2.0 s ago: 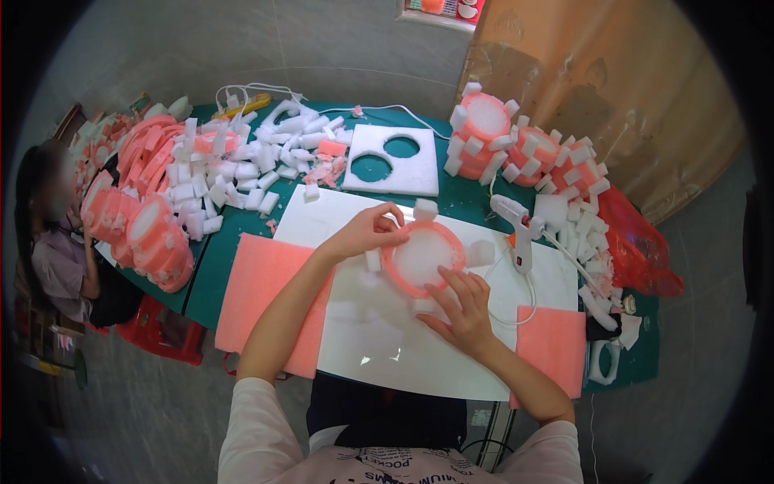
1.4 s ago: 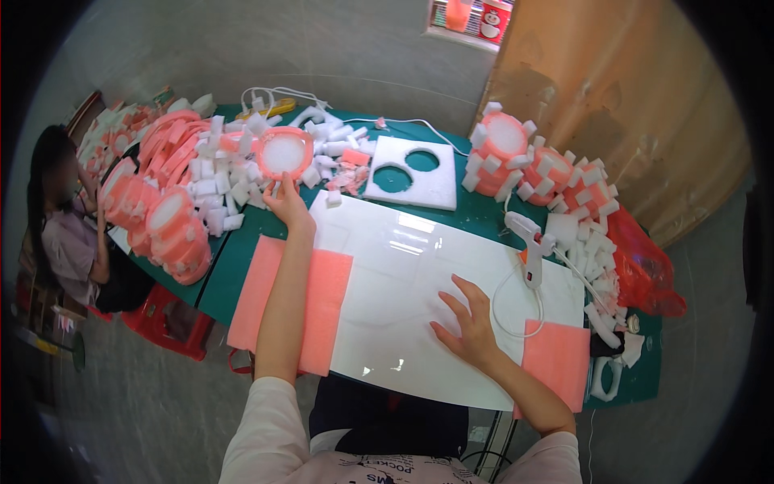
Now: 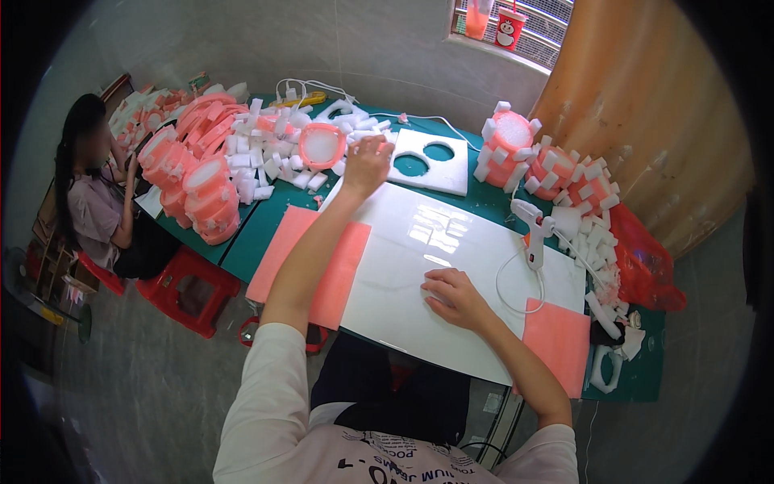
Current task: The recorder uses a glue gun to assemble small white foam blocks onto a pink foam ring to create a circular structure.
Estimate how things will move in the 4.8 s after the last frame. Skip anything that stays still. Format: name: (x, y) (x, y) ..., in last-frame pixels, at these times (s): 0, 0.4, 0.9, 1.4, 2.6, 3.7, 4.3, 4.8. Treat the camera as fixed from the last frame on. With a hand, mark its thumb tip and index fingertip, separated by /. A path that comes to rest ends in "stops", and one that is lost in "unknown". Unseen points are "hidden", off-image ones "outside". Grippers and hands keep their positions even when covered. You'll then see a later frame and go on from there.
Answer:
pink foam ring with white blocks: (322, 145) (322, 145) (329, 147) (257, 82) (260, 112) stops
pink foam ring with white center: (204, 175) (204, 175) (204, 175) (204, 175) (218, 193) (461, 227) (448, 226) (456, 210)
white hot glue gun: (532, 226) (532, 226) (532, 226) (532, 226) (532, 226) (535, 227) (534, 224) (549, 224)
left hand: (383, 160)/(388, 147) (311, 142)/(292, 134) (307, 143)/(291, 141) (245, 91)/(245, 97) (231, 176)/(222, 153) (449, 248)/(468, 225) (443, 230)/(433, 196) (445, 222)/(447, 189)
right hand: (429, 302)/(425, 290) (429, 300)/(424, 288) (429, 298)/(425, 289) (435, 296)/(430, 287) (438, 293)/(433, 284) (529, 243)/(545, 249) (521, 242)/(531, 238) (527, 237)/(524, 234)

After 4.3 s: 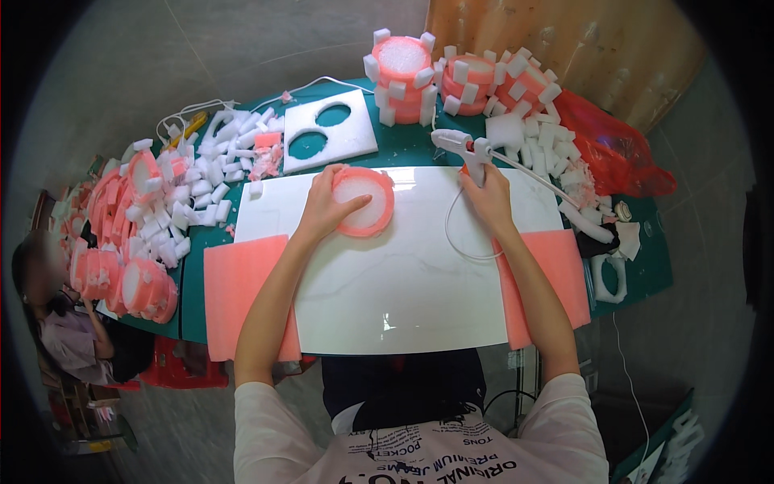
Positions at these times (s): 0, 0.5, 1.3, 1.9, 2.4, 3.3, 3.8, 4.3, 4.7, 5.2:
pink foam ring with white center: (362, 201) (360, 185) (367, 185) (367, 186) (366, 185) (359, 182) (351, 174) (340, 167) (372, 189) (386, 224)
white hot glue gun: (468, 150) (481, 147) (435, 199) (435, 193) (437, 194) (466, 156) stops
left hand: (367, 201)/(342, 167) (360, 194)/(347, 158) (374, 203)/(367, 176) (373, 203)/(367, 177) (372, 200)/(366, 177) (360, 186)/(350, 171) (350, 177)/(339, 163) (338, 168)/(327, 156) (365, 193)/(361, 169) (274, 176)/(263, 167)
right hand: (462, 175)/(472, 165) (462, 172)/(458, 168) (428, 225)/(432, 206) (426, 223)/(431, 219) (428, 224)/(433, 218) (459, 182)/(463, 176) (465, 178)/(485, 166) (478, 181)/(501, 174) (424, 222)/(428, 204) (406, 245)/(406, 232)

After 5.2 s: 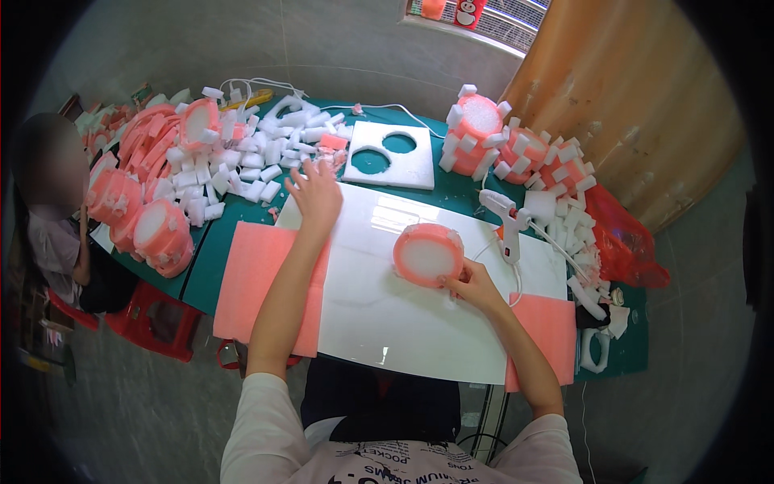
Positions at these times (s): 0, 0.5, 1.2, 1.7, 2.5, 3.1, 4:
pink foam ring with white center: (428, 255) (428, 255) (442, 236) stops
small white foam block: (271, 191) (267, 187) (434, 203) (429, 213) (430, 214) (438, 210) (436, 208)
left hand: (331, 177)/(324, 165) (276, 183)/(272, 176) (427, 208)/(426, 191) (419, 214)/(419, 202) (423, 214)/(424, 198) (431, 210)/(433, 195) (428, 211)/(427, 196)
right hand: (437, 279)/(438, 268) (437, 278)/(437, 268) (444, 260)/(453, 242) (444, 261)/(450, 246) stops

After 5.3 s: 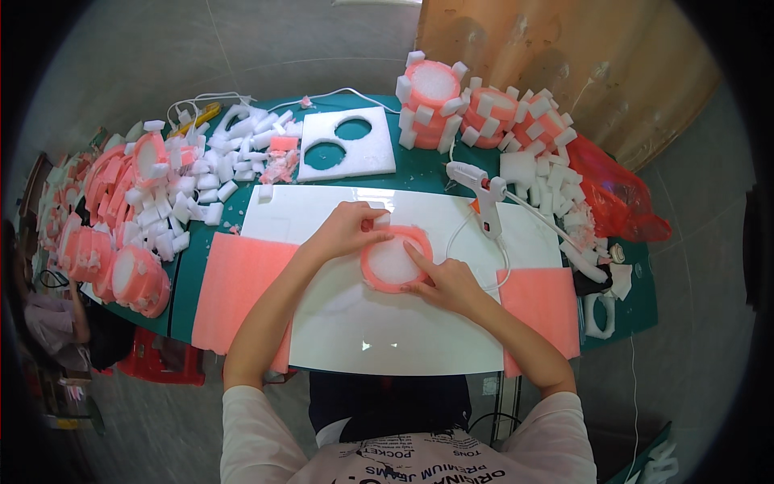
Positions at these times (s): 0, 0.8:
right hand: (402, 293)/(407, 246) (405, 297)/(392, 255)

